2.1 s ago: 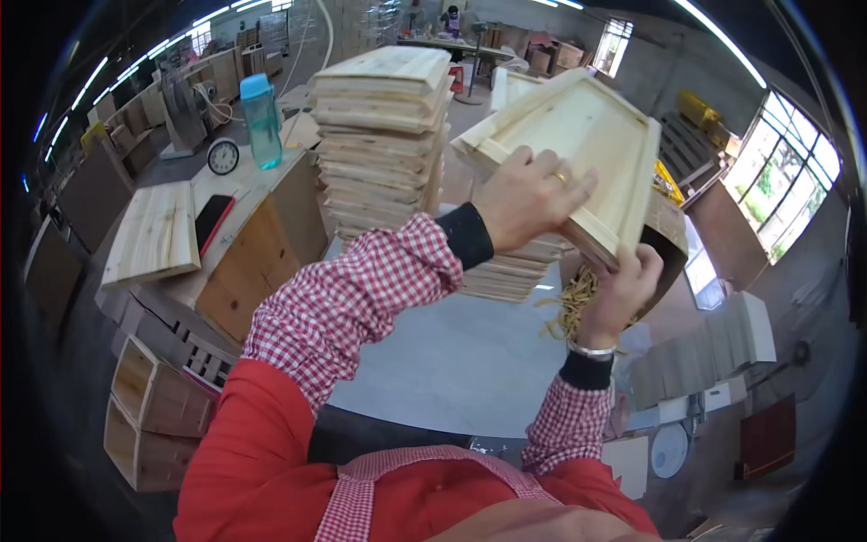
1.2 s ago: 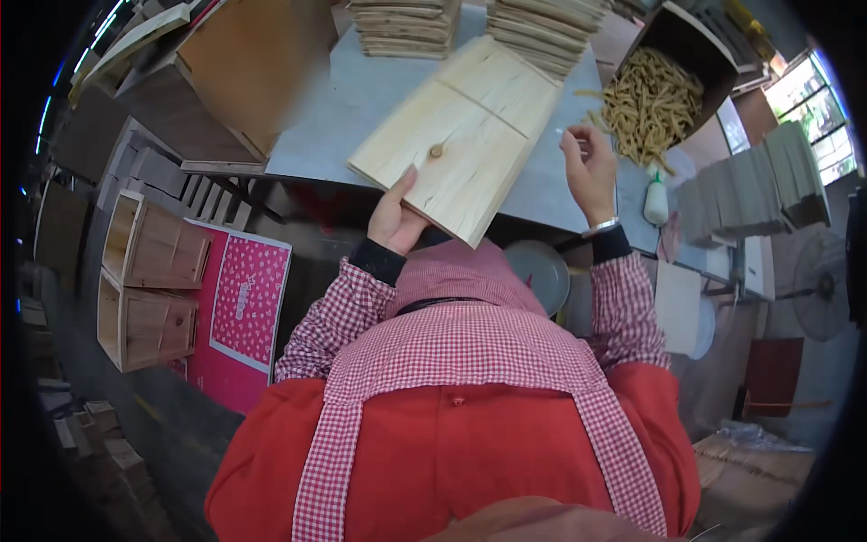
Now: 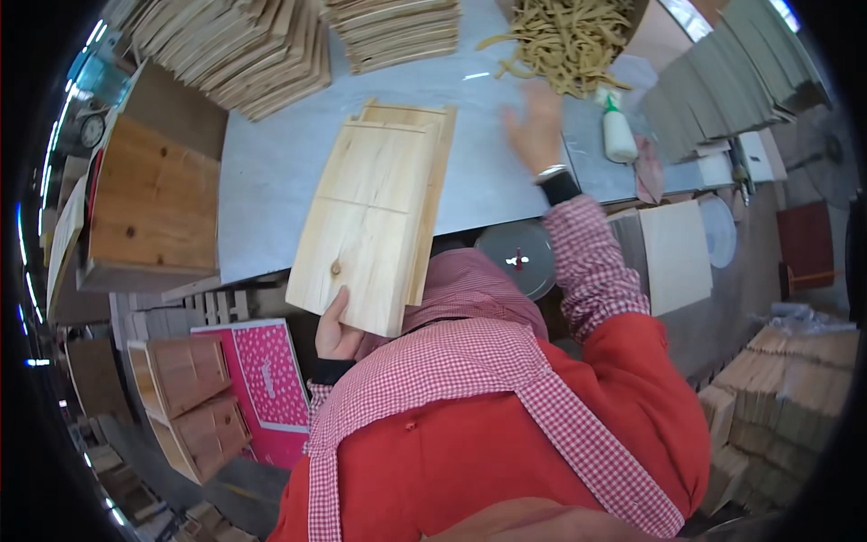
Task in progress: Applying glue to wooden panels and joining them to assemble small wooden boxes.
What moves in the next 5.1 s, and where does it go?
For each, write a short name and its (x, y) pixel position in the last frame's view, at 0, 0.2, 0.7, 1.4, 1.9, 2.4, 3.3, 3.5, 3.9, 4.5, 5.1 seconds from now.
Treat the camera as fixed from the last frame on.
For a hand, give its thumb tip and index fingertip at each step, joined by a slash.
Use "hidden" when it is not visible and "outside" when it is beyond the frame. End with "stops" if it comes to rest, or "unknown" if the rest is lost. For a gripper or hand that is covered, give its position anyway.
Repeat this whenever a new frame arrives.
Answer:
pale wooden panel with one knot: (363, 221) (365, 214) (370, 218) (371, 226) (368, 227) (367, 228) (365, 231) (361, 239) (364, 243) (367, 233) (358, 225)
tan striped wooden panel: (428, 203) (431, 198) (417, 206) (402, 210) (396, 215) (394, 222) (390, 235) (389, 264) (389, 272) (401, 257) (383, 240)
white glue bottle with green nozzle: (618, 133) (617, 128) (635, 96) (409, 95) (458, 100) (406, 107) (424, 127) (367, 171) (363, 192) (456, 196) (498, 172)
right hand: (510, 111)/(525, 90) (609, 130)/(632, 133) (620, 108)/(643, 110) (408, 94)/(435, 76) (465, 106)/(475, 75) (411, 109)/(435, 84) (428, 130)/(448, 104) (373, 168)/(393, 137) (374, 188)/(382, 155) (464, 194)/(479, 169) (513, 164)/(519, 155)

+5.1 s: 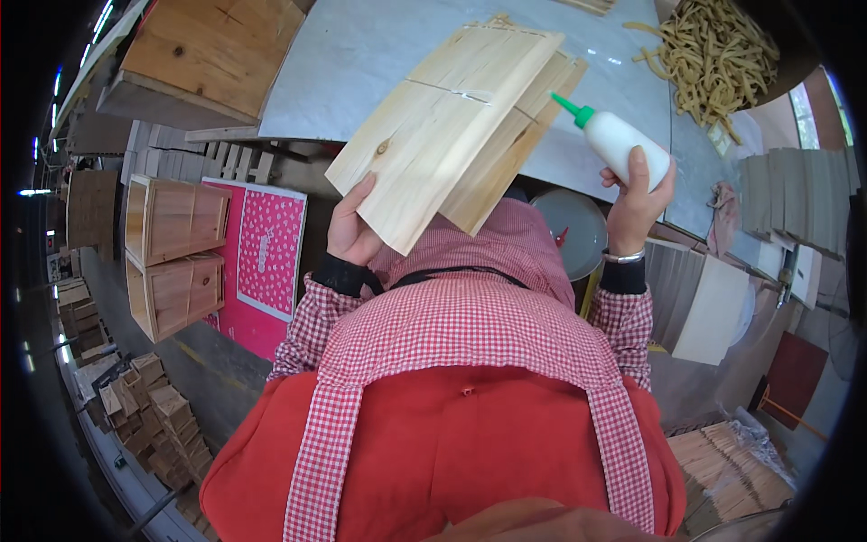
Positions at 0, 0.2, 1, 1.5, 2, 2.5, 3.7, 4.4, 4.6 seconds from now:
pale wooden panel with one knot: (436, 129) (434, 127) (430, 118) (417, 94) (411, 91) (423, 108) hidden hidden hidden
tan striped wooden panel: (504, 156) (504, 156) (504, 156) (504, 156) (504, 156) (504, 156) (504, 156) (466, 127) (464, 129)
white glue bottle with green nozzle: (620, 145) (627, 107) (580, 108) (508, 190) (524, 159) (597, 81) (710, 202) (520, 65) (501, 74)
left hand: (373, 179)/(388, 163) (369, 177)/(386, 162) (369, 161)/(385, 147) (370, 125)/(389, 113) (364, 132)/(381, 114) (363, 169)/(376, 148) unknown
right hand: (633, 146)/(637, 141) (644, 109)/(646, 115) (596, 100)/(605, 104) (528, 173)/(540, 156) (543, 152)/(558, 135) (610, 79)/(623, 83) (732, 229)/(729, 206) (525, 56)/(544, 54) (499, 69)/(523, 60)

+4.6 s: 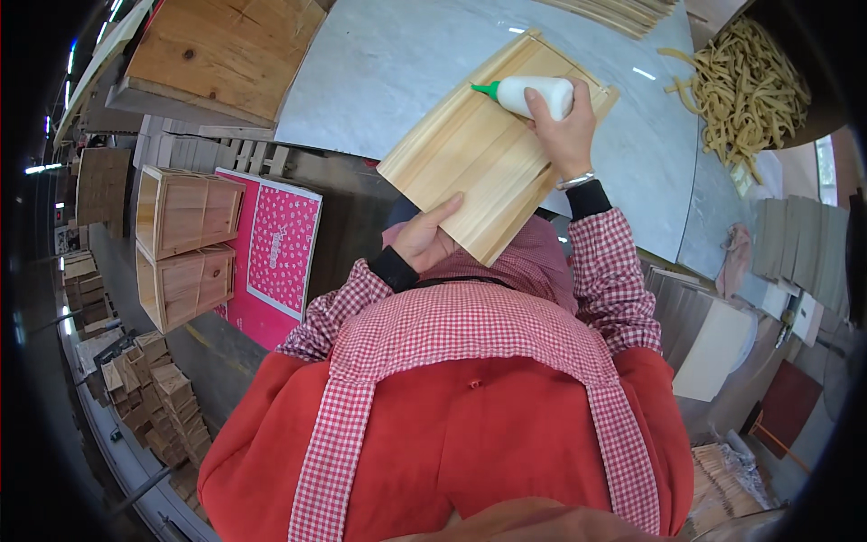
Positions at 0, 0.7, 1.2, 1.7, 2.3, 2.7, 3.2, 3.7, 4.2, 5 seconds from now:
tan striped wooden panel: (488, 149) (496, 146) (499, 141) (502, 136) (490, 123) (496, 113) (497, 113) (495, 117) (458, 81) (397, 30)
white glue bottle with green nozzle: (531, 96) (632, 192) (669, 124) (661, 136) (584, 226) (577, 230) (620, 173) (649, 163) (664, 95) (747, 221)
right hand: (530, 92)/(555, 83) (641, 192)/(653, 188) (686, 122)/(684, 130) (679, 132)/(680, 138) (603, 218)/(612, 203) (590, 227)/(611, 206) (636, 170)/(647, 167) (664, 166)/(663, 163) (675, 89)/(681, 103) (761, 253)/(748, 219)

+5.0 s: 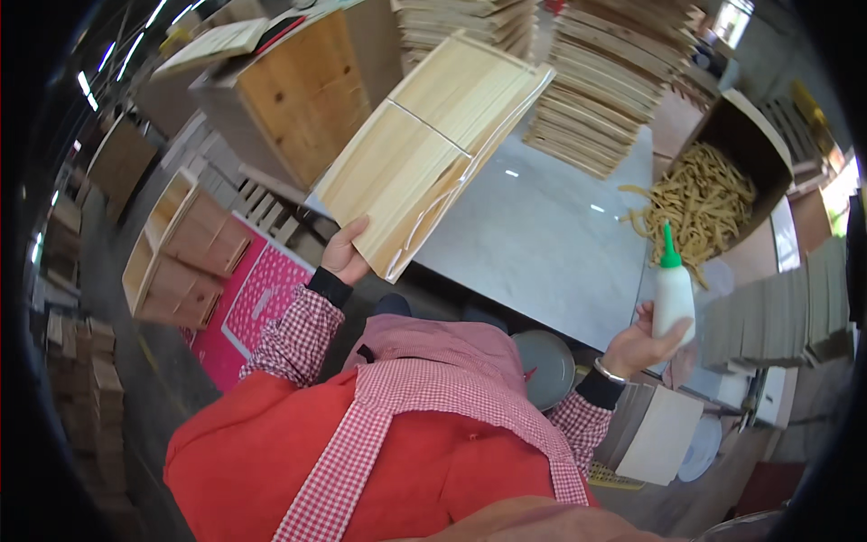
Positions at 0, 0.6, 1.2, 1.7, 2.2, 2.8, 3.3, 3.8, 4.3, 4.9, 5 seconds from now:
tan striped wooden panel: (423, 152) (365, 193) stops
wooden panel with many knots: hidden outside outside outside outside (495, 265) (493, 272) (467, 276) stops
wooden panel with X brace: hidden hidden hidden outside (379, 4) (445, 131) (488, 229) (520, 313) (520, 315) (514, 317) (508, 325)
white glue bottle with green nozzle: (673, 298) (652, 267) (635, 249) (637, 245) (651, 278) (626, 244) (579, 202) (570, 206) (560, 202) (571, 248) (539, 245)
left hand: (359, 227)/(374, 213) (327, 145)/(315, 154) outside outside (308, 5)/outside (453, 309)/(451, 288) (441, 316)/(444, 308) (425, 318)/(434, 310) stops
right hand: (688, 318)/(675, 298) (675, 288)/(658, 270) (659, 268)/(642, 255) (661, 263)/(644, 250) (675, 303)/(658, 279) (647, 251)/(643, 246) (591, 191)/(593, 198) (579, 197)/(588, 201) (561, 197)/(586, 193) (576, 240)/(591, 242) (546, 237)/(561, 238)

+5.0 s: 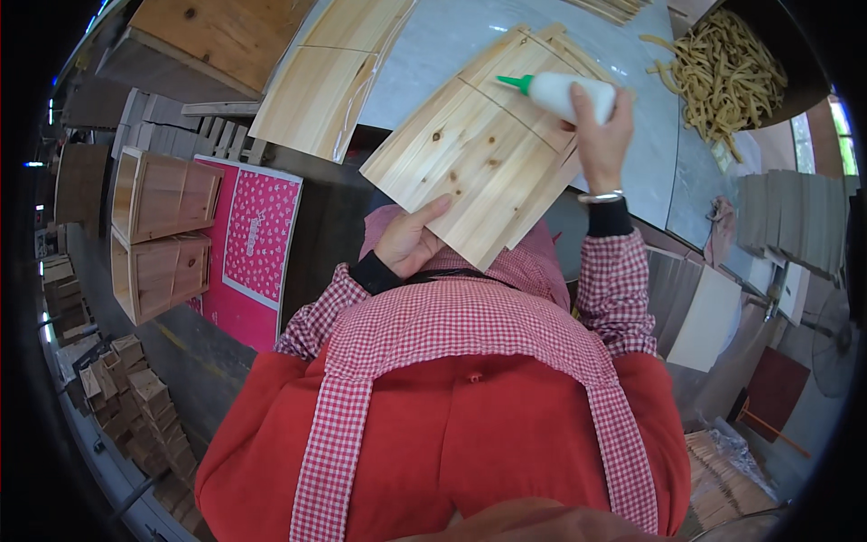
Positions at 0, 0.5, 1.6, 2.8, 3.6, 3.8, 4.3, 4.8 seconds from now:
wooden panel with many knots: (481, 146) (475, 150) (483, 133) (473, 84) (477, 61) (475, 75) (474, 80) outside
wooden panel with X brace: (545, 196) (541, 198) (557, 157) stops
white glue bottle with green nozzle: (569, 96) (557, 114) (666, 122) (604, 171) (571, 176) (647, 140) (684, 90) (725, 156)
left hand: (446, 200)/(452, 184) (446, 200)/(453, 183) (411, 182)/(429, 165) (418, 109)/(440, 95) (412, 101)/(431, 85) (396, 130)/(411, 108) (385, 147)/(403, 127) (222, 3)/outside
right hand: (580, 86)/(594, 88) (556, 109)/(586, 97) (685, 124)/(679, 129) (631, 164)/(627, 155) (604, 166)/(610, 151) (668, 147)/(664, 140) (698, 99)/(700, 102) (746, 183)/(734, 164)

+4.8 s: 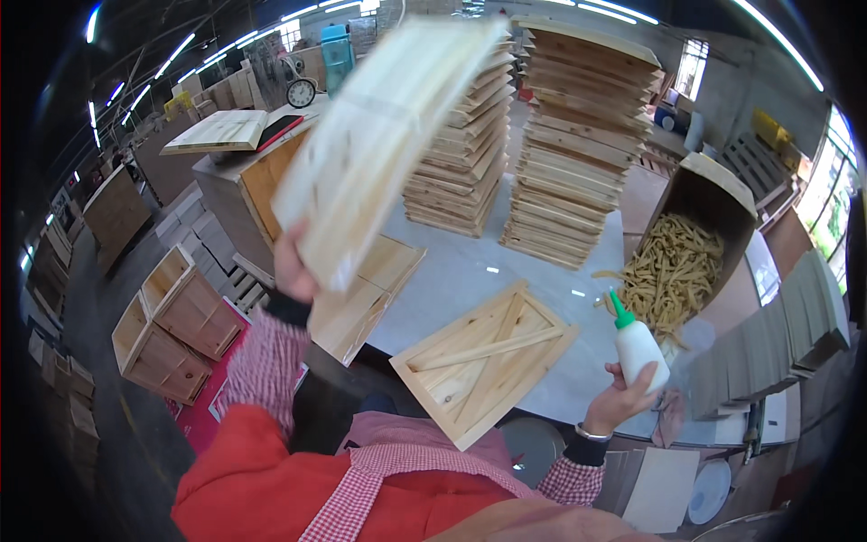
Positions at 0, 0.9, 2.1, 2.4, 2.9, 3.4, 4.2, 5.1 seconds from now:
wooden panel with X brace: (484, 360) (484, 360) (465, 368) (464, 369) (466, 368) (460, 375) (466, 365) (462, 360)
white glue bottle with green nozzle: (639, 352) (626, 355) (542, 298) (530, 288) (580, 320) (495, 328) (571, 388) (591, 344)
left hand: (307, 218)/(330, 199) (422, 403)/(458, 361) (426, 404)/(440, 401) (427, 404)/(439, 401) (427, 402)/(440, 399) (429, 402)/(442, 399) (427, 403)/(440, 397) (419, 396)/(434, 391)
right hand: (656, 365)/(652, 355) (646, 364)/(635, 353) (545, 291)/(560, 294) (530, 283)/(550, 279) (575, 316)/(596, 308) (493, 325)/(516, 314) (583, 384)/(585, 382) (601, 336)/(605, 341)

